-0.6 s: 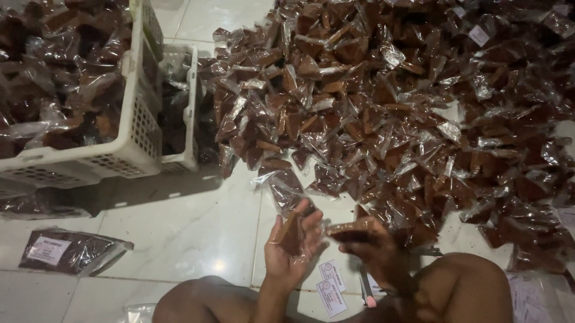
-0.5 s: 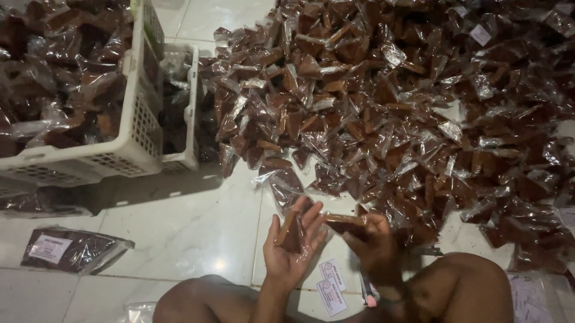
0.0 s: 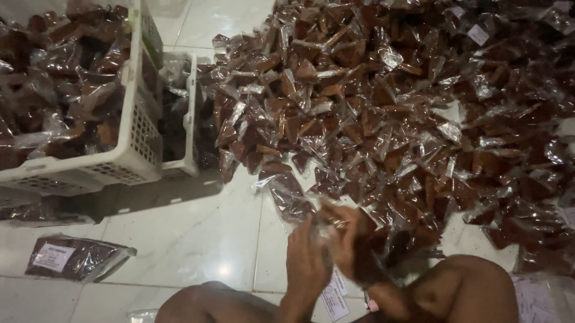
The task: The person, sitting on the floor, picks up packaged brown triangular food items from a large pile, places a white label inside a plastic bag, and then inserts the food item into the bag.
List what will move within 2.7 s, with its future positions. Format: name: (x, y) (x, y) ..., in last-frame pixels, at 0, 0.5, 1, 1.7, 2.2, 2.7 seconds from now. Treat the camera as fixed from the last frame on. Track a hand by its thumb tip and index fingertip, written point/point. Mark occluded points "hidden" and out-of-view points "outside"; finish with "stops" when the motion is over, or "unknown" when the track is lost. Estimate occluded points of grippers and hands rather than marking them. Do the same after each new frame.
wrapped brown triangular food piece: (331, 212) (335, 215) (324, 249) hidden hidden hidden
wrapped brown triangular food piece: (336, 220) (333, 226) (325, 260) hidden hidden hidden
clear plastic bag partly filled with brown food: (291, 198) (292, 202) (295, 210) (290, 204) (288, 206) (288, 221)
left hand: (324, 241)/(314, 217) (313, 245)/(308, 231) (304, 257)/(278, 231) (317, 243)/(314, 227) (303, 239)/(304, 237) (333, 273)/(318, 261)
right hand: (330, 229)/(334, 212) (337, 230)/(339, 205) (335, 268)/(333, 246) (315, 242)/(319, 213) (322, 283)/(324, 246) (339, 285)/(341, 281)

